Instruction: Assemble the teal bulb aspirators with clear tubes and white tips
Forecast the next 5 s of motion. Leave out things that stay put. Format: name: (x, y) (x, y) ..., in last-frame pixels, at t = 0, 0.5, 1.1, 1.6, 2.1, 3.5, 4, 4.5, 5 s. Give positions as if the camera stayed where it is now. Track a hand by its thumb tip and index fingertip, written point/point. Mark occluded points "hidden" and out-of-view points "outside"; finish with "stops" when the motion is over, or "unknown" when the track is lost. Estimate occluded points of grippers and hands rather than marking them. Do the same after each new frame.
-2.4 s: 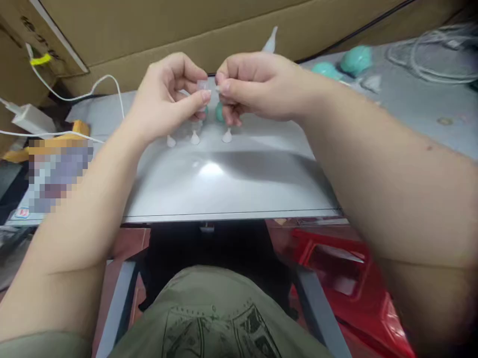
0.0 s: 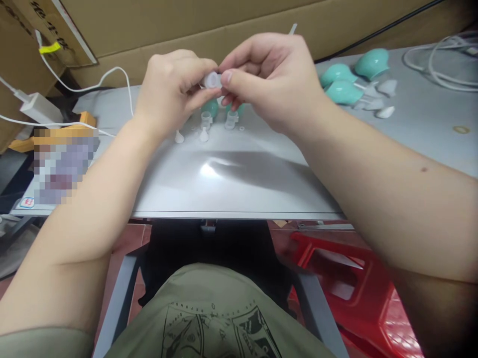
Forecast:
white aspirator tip: (213, 81) (226, 85) (225, 90) (228, 83) (224, 74) (228, 73) (234, 65) (236, 122) hidden
left hand: (229, 91)/(218, 84) (234, 98)/(235, 95) (229, 100)/(237, 95) (234, 84)/(235, 91) (233, 79)/(224, 91) (222, 90)/(250, 73) (225, 74)/(238, 61) (237, 120)/(235, 125) (226, 134)/(224, 137)
right hand: (219, 74)/(225, 71) (231, 90)/(239, 74) (223, 90)/(236, 80) (228, 75)/(237, 71) (227, 71)/(227, 74) (231, 72)/(231, 70) (232, 60)/(245, 61) (255, 110)/(249, 108) (252, 136)/(244, 132)

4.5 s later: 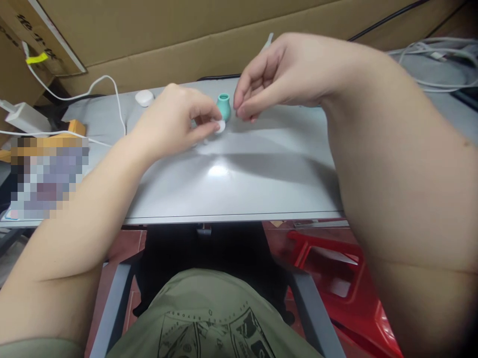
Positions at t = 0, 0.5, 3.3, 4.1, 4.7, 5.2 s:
white aspirator tip: (220, 126) hidden (217, 140) stops
teal rubber bulb: hidden (257, 78) (230, 71) (247, 103) (246, 110) (246, 110)
clear plastic connector tube: hidden (260, 67) (315, 14) (290, 33) (255, 45) (204, 81)
white aspirator tip: (268, 42) (268, 42) hidden (336, 12) (305, 16) (223, 73)
left hand: (221, 125)/(220, 130) (214, 138)/(213, 141) (249, 79)/(245, 89) (268, 97)/(251, 95) (241, 98)/(264, 35) (209, 85)/(207, 93)
right hand: (240, 115)/(233, 112) (240, 139)/(231, 135) outside/(319, 15) (298, 11)/(302, 21) outside/(270, 34) (198, 75)/(219, 81)

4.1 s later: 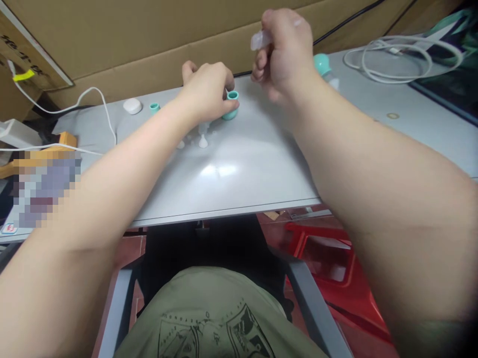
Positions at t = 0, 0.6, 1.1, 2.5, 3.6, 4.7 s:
clear plastic connector tube: (261, 41) (228, 54) (184, 90) (182, 96) stops
white aspirator tip: (296, 23) (265, 30) (200, 82) (219, 141) stops
left hand: (247, 99)/(232, 98) (219, 103)/(234, 47) (190, 92)/(189, 99) (188, 102)/(188, 91) (192, 106)/(190, 99) (195, 111)/(189, 95)
right hand: (265, 22)/(269, 30) (230, 3)/(238, 45) (178, 85)/(197, 89) (205, 98)/(202, 98) (199, 101)/(198, 102) (233, 101)/(230, 102)

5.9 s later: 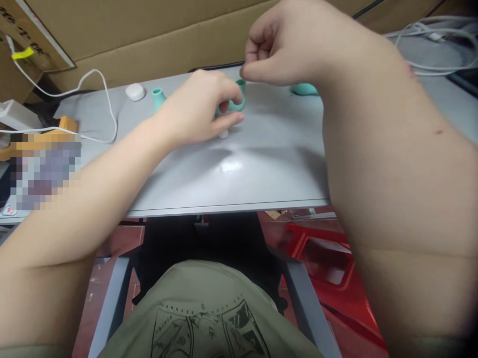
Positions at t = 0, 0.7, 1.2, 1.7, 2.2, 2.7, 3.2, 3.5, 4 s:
white aspirator tip: (224, 133) (185, 76) (189, 86) (189, 75) (189, 71) (187, 70) (188, 68) (189, 68) (202, 80)
left hand: (232, 120)/(235, 115) (184, 74)/(177, 72) (190, 97)/(189, 83) (193, 89)/(191, 78) (189, 77)/(189, 83) (194, 78)/(185, 89) (196, 72)/(188, 92) (194, 75)/(186, 89) (206, 85)/(197, 99)
right hand: (259, 72)/(256, 73) (197, 73)/(188, 70) (197, 82)/(193, 80) (194, 65)/(192, 67) (191, 60)/(188, 68) (194, 59)/(193, 68) (195, 61)/(189, 60) (192, 56)/(197, 58) (207, 81)/(208, 75)

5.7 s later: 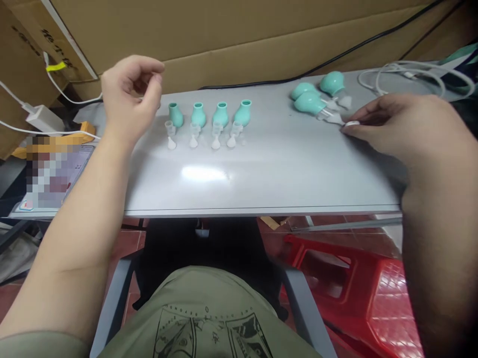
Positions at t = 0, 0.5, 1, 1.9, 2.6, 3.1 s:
assembled teal bulb aspirator: (312, 104) (308, 119) (302, 137) (283, 148) (337, 109) (327, 112)
left hand: (160, 71)/(163, 72) (175, 80)/(169, 96) (178, 89)/(174, 104) (182, 105)/(175, 109) stops

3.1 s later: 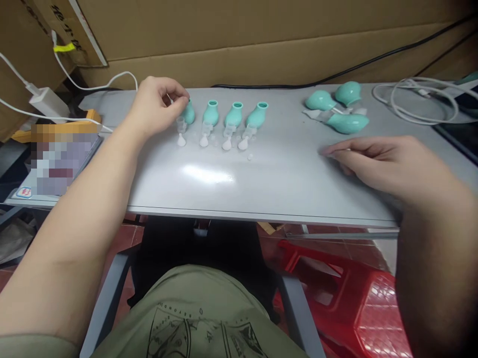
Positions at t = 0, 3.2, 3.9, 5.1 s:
white aspirator tip: (181, 140) (181, 140) hidden (196, 104)
left hand: (196, 100)/(189, 104) (177, 89)/(179, 96) (173, 146)/(181, 144) (204, 111)/(179, 108)
right hand: (339, 156)/(323, 156) (205, 98)/(208, 112) (198, 137)/(198, 147) (198, 102)/(202, 99)

